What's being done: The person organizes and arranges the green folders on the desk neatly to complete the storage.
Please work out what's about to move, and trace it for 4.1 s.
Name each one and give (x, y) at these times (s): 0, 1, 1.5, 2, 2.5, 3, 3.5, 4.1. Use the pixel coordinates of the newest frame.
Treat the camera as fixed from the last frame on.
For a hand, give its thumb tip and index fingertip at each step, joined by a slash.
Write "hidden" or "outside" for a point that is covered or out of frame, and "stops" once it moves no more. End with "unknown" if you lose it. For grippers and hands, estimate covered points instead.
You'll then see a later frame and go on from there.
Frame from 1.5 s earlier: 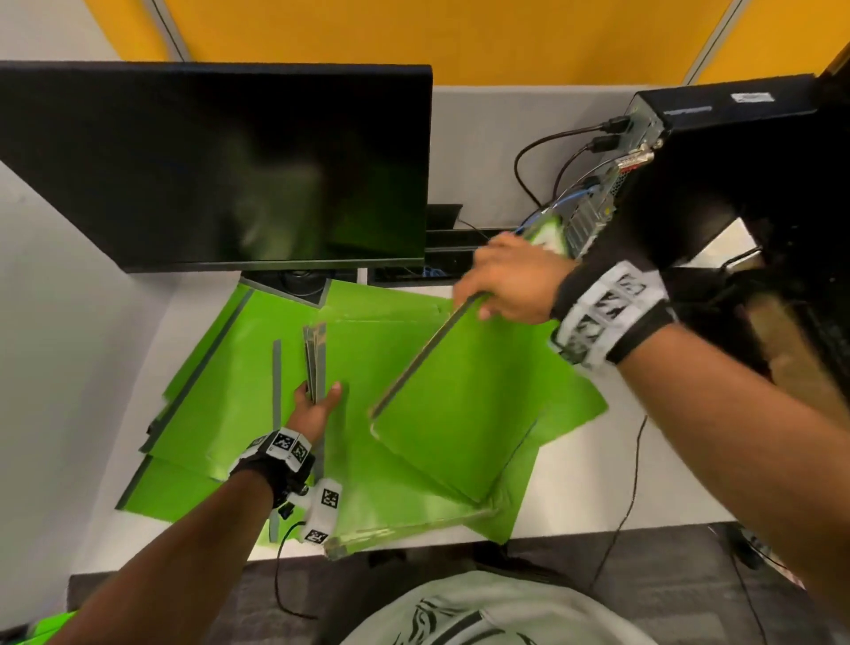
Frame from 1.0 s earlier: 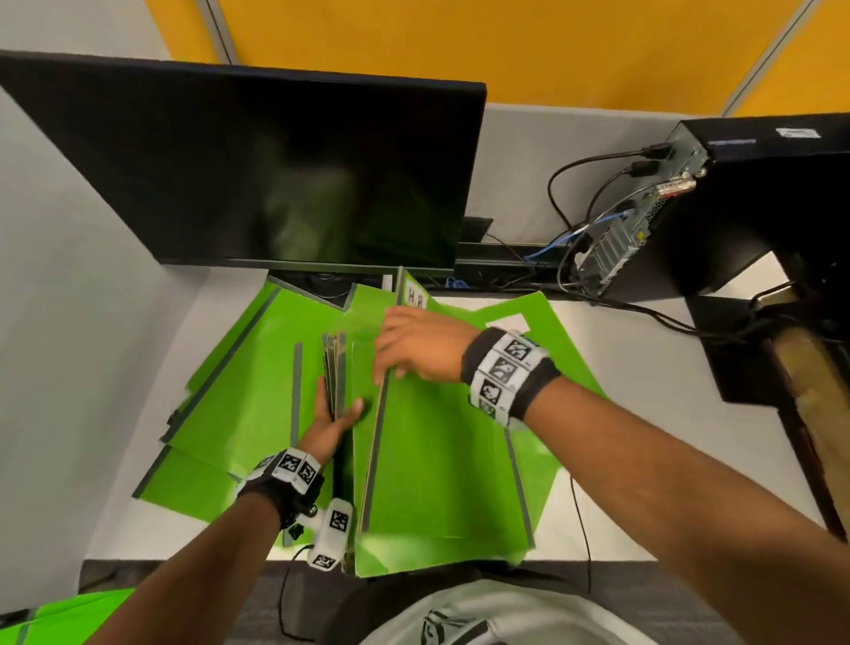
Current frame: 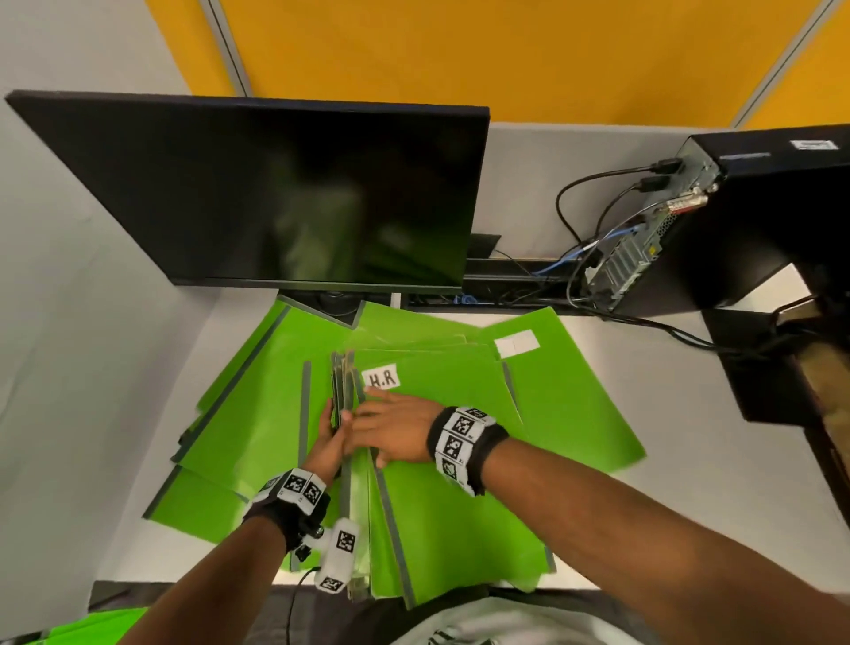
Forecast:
stack of green folders: (438, 472) (440, 469) (434, 466) (434, 466) (420, 465) (353, 475) (353, 476) (324, 482)
green folder labelled H.R: (454, 479) (455, 449) (427, 460) hidden hidden hidden hidden hidden
plain green folder with grey spine: hidden (603, 360) (466, 438) (441, 459) (424, 465) (357, 475) (356, 476) (326, 482)
green folders with blank white label: (564, 392) (564, 392) (564, 392) (564, 392) (553, 395) (526, 396) (519, 423) (508, 414)
left hand: (357, 406)/(331, 397) (382, 442)/(336, 397) (378, 416)/(339, 394) (384, 429)/(333, 400) (374, 422)/(341, 416) (310, 442)/(285, 437) (305, 434)/(276, 433) (274, 446)/(249, 448)
right hand: (387, 463)/(351, 449) (616, 272)/(599, 256) (415, 524)/(406, 531) (503, 432)/(526, 404) (539, 410)/(544, 396) (585, 396)/(581, 389) (573, 401)/(580, 397) (539, 396)/(570, 397)

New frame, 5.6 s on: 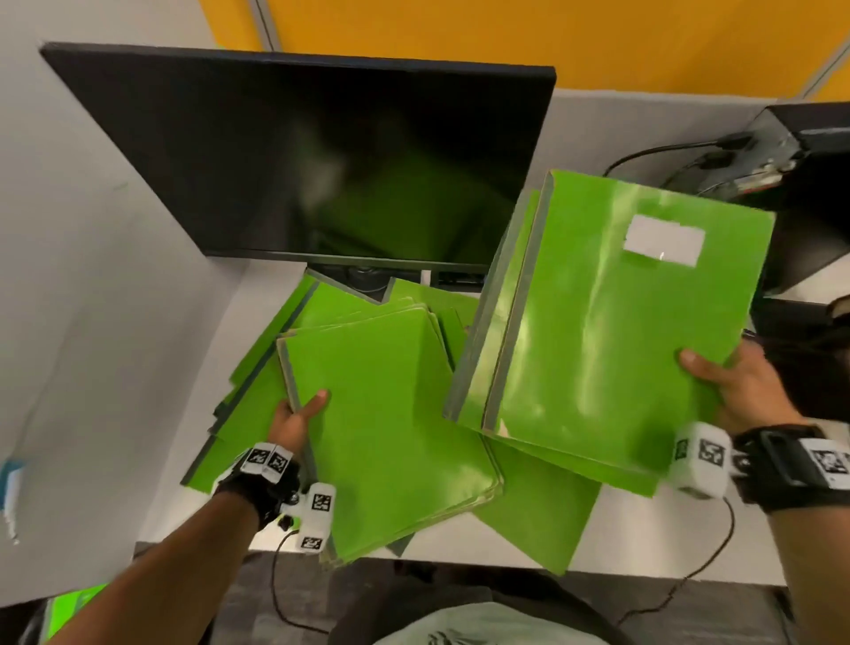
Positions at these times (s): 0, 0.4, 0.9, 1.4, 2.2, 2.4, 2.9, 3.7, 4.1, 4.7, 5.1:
stack of green folders: (385, 426) (350, 443) (387, 445) (393, 452) (367, 449) (366, 449) (369, 449) (396, 448) (400, 446) stops
plain green folder with grey spine: (385, 428) (342, 437) hidden hidden hidden hidden hidden hidden hidden hidden hidden
green folders with blank white label: (624, 326) (476, 416) (396, 443) (397, 451) (370, 450) (369, 447) (370, 447) (399, 450) (401, 445) hidden hidden
green folder with small white speck: hidden hidden hidden hidden (470, 388) (470, 388) (464, 380) (580, 395) (610, 403) (404, 448) (408, 446)
green folder labelled I.T: hidden hidden (549, 441) (549, 441) (533, 446) (531, 436) (605, 460) stops
left hand: (325, 392)/(306, 398) (303, 381)/(294, 399) (341, 397)/(306, 398) (349, 401)/(324, 391) (315, 416)/(295, 393) (315, 419)/(295, 398) (318, 414)/(299, 401) (346, 411)/(335, 400) (310, 379)/(326, 396) (306, 389)/(300, 382) (317, 401)/(300, 384)
right hand: (679, 357)/(673, 325) (515, 407)/(519, 381) (443, 411)/(464, 360) (429, 381)/(465, 371) (522, 392)/(537, 370) (546, 374)/(542, 367) (475, 380)/(507, 377) (667, 366)/(668, 339) (695, 353)/(676, 336) (476, 405)/(484, 391) (473, 404)/(488, 396)

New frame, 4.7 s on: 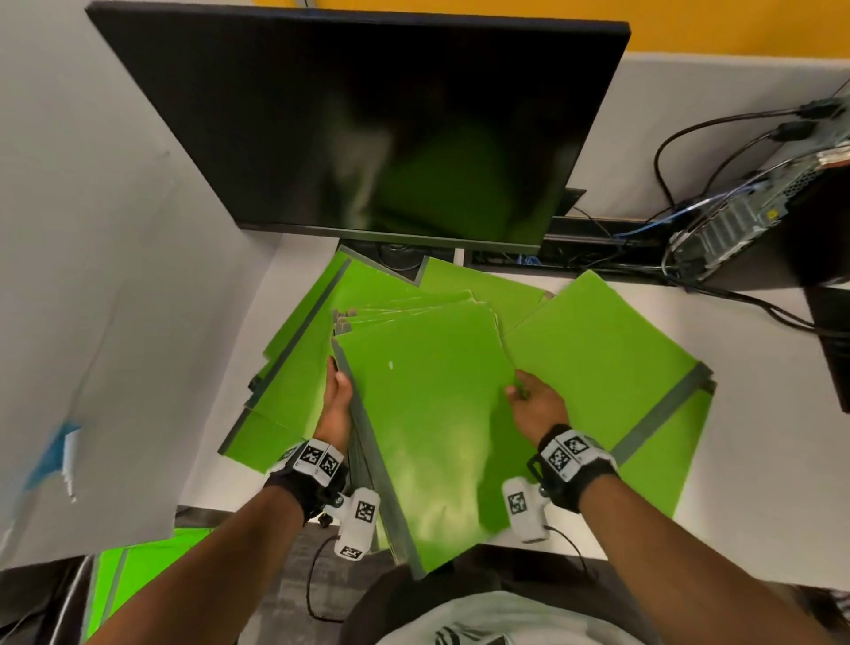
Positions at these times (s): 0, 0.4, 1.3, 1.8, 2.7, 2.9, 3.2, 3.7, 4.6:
stack of green folders: (432, 428) (435, 426) (438, 426) (441, 426) (429, 438) (421, 448) (427, 451) (440, 430) (446, 433)
green folder with small white speck: (436, 428) (439, 426) (444, 427) (447, 427) (429, 437) (407, 481) (414, 477) hidden hidden
plain green folder with wide grey spine: (598, 366) (598, 366) (598, 366) (602, 368) (572, 380) (497, 397) (486, 390) (440, 426) (450, 431)
green folder labelled I.T: (664, 459) (664, 459) (664, 459) (664, 459) (664, 459) (664, 459) (664, 459) (664, 459) (633, 411)
left hand: (341, 366)/(333, 358) (351, 378)/(334, 360) (390, 385)/(354, 378) (390, 377)/(349, 373) (383, 380)/(344, 383) (369, 359)/(349, 376) (388, 381)/(354, 385) (389, 389)/(348, 386) (401, 386)/(350, 390)
right hand: (510, 388)/(518, 374) (507, 387)/(521, 380) (530, 382)/(536, 366) (620, 410)/(642, 420) (522, 396)/(493, 344) (429, 428)/(414, 388) (524, 368)/(549, 334) (501, 421)/(518, 381) (650, 410)/(674, 378)

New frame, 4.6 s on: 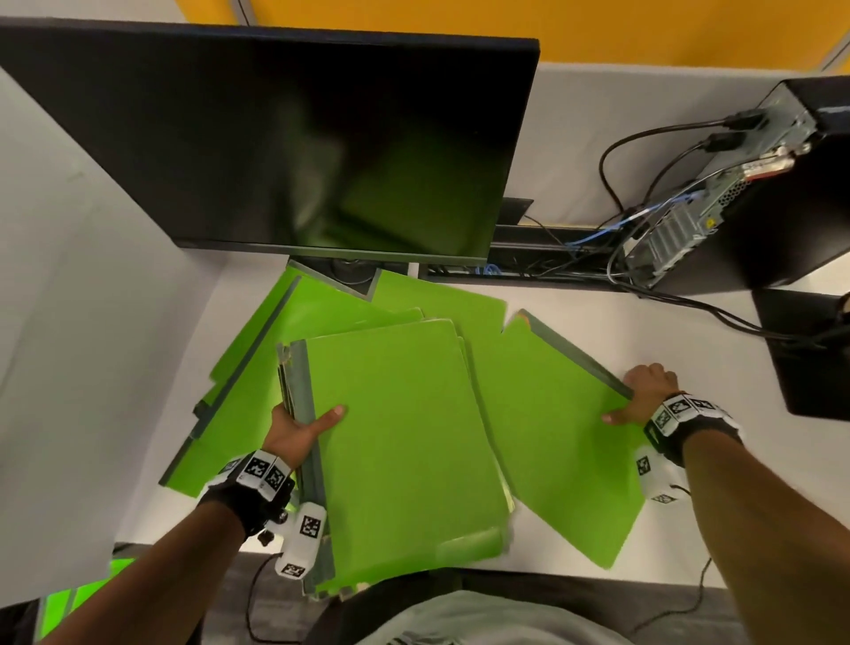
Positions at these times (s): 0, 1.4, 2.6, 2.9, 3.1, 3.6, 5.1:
stack of green folders: (398, 452) (363, 468) (383, 487) (385, 479) (397, 464) (392, 457) (528, 416)
plain green folder with wide grey spine: (402, 450) (350, 478) hidden hidden hidden hidden hidden
green folder labelled I.T: (564, 432) hidden (183, 551) (240, 502) (310, 458) (333, 469) (523, 416)
pair of plain green folders: (259, 379) (259, 379) (259, 379) (259, 379) (259, 379) (259, 379) (327, 387)
left hand: (348, 406)/(299, 411) (334, 415)/(304, 406) (327, 417)/(296, 405) (286, 386)/(312, 406) (311, 401)/(299, 406) (336, 412)/(301, 401) (303, 390)/(244, 356)
right hand: (603, 418)/(628, 385) (357, 414)/(342, 426) (398, 476)/(367, 440) (349, 431)/(344, 417) (471, 388)/(493, 358) (431, 422)/(464, 386) (577, 381)/(578, 372)

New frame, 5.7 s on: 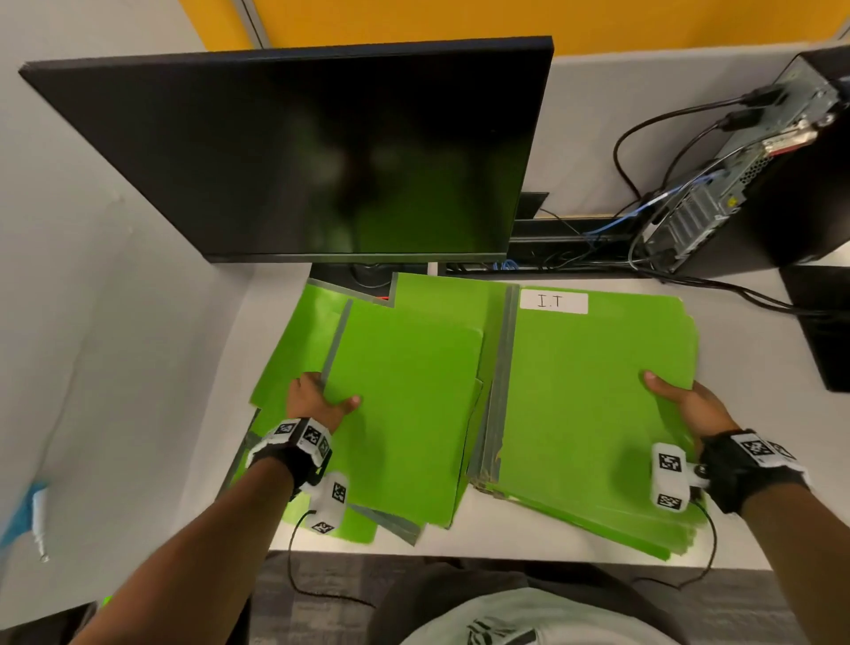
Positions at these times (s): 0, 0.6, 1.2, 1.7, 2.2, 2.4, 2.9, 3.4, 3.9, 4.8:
stack of green folders: (591, 412) (620, 408) (603, 403) (604, 406) (622, 437) (610, 428) (616, 412) (610, 409) (608, 411) (622, 429)
green folder labelled I.T: (595, 410) (622, 405) (606, 399) (608, 403) (639, 427) hidden hidden hidden hidden hidden
pair of plain green folders: (396, 410) (364, 415) (388, 394) (423, 358) (569, 292) (586, 360) (617, 409) (613, 409) (611, 411) (650, 493)
green folder labelled SECURITY: (458, 319) (458, 319) (458, 319) (458, 319) (458, 319) (458, 319) (458, 319) (458, 319) (470, 364) (835, 366)
left hand: (360, 398)/(318, 388) (324, 467)/(314, 429) (331, 400)/(300, 404) (345, 333)/(337, 316) (483, 253)/(484, 218) (524, 318)/(524, 282) (573, 360)/(537, 313) (541, 335)/(506, 301) (419, 382)/(375, 373) (533, 324)/(533, 345)
right hand: (650, 373)/(648, 367) (680, 368)/(676, 362) (661, 373)/(667, 373) (655, 371)/(656, 373) (659, 379)/(657, 378) (703, 358)/(681, 371) (652, 388)/(668, 370) (650, 389)/(665, 368) (656, 384)/(667, 373) (668, 370)/(670, 365)

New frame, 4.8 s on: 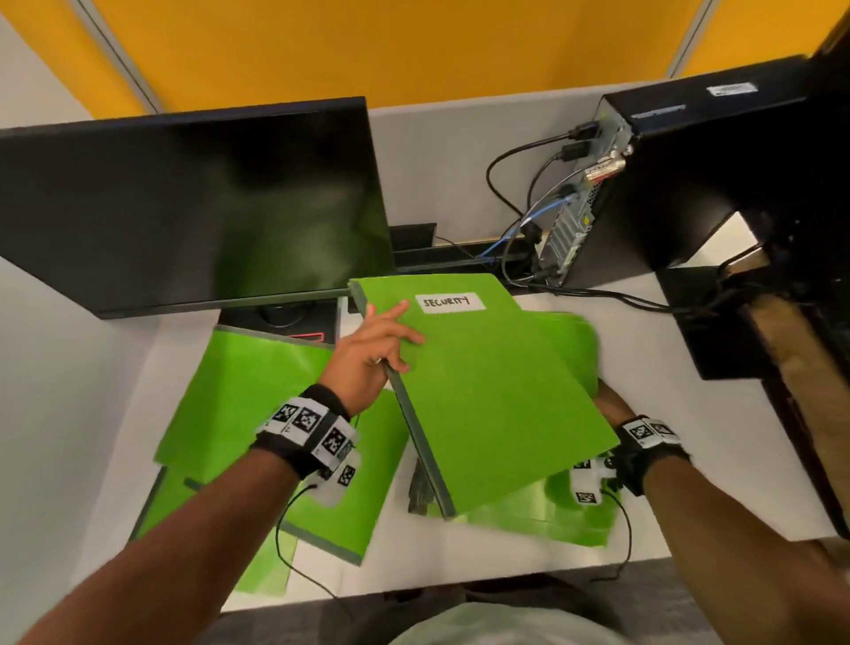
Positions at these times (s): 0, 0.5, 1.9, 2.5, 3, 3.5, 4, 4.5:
stack of green folders: (525, 439) (508, 433) (512, 411) (511, 412) (513, 415) (515, 410) (510, 410) (506, 410)
pair of plain green folders: (551, 499) (520, 504) hidden hidden hidden hidden hidden hidden
green folder labelled SECURITY: (478, 386) (515, 375) (499, 405) (502, 404) stops
plain green folder with thin grey spine: (246, 406) (246, 406) (273, 418) (261, 406) (272, 406) (215, 385) (266, 447) (282, 371)
left hand: (403, 352)/(400, 373) (442, 371)/(415, 346) (231, 477)/(216, 454) (319, 396)/(355, 346) (328, 402)/(352, 355) (217, 355)/(194, 322) (276, 343)/(246, 320) (129, 270)/(131, 295)
right hand: (554, 378)/(564, 372) (574, 374)/(566, 377) (548, 371)/(565, 374) (543, 366)/(567, 373) (548, 374)/(563, 377) stops

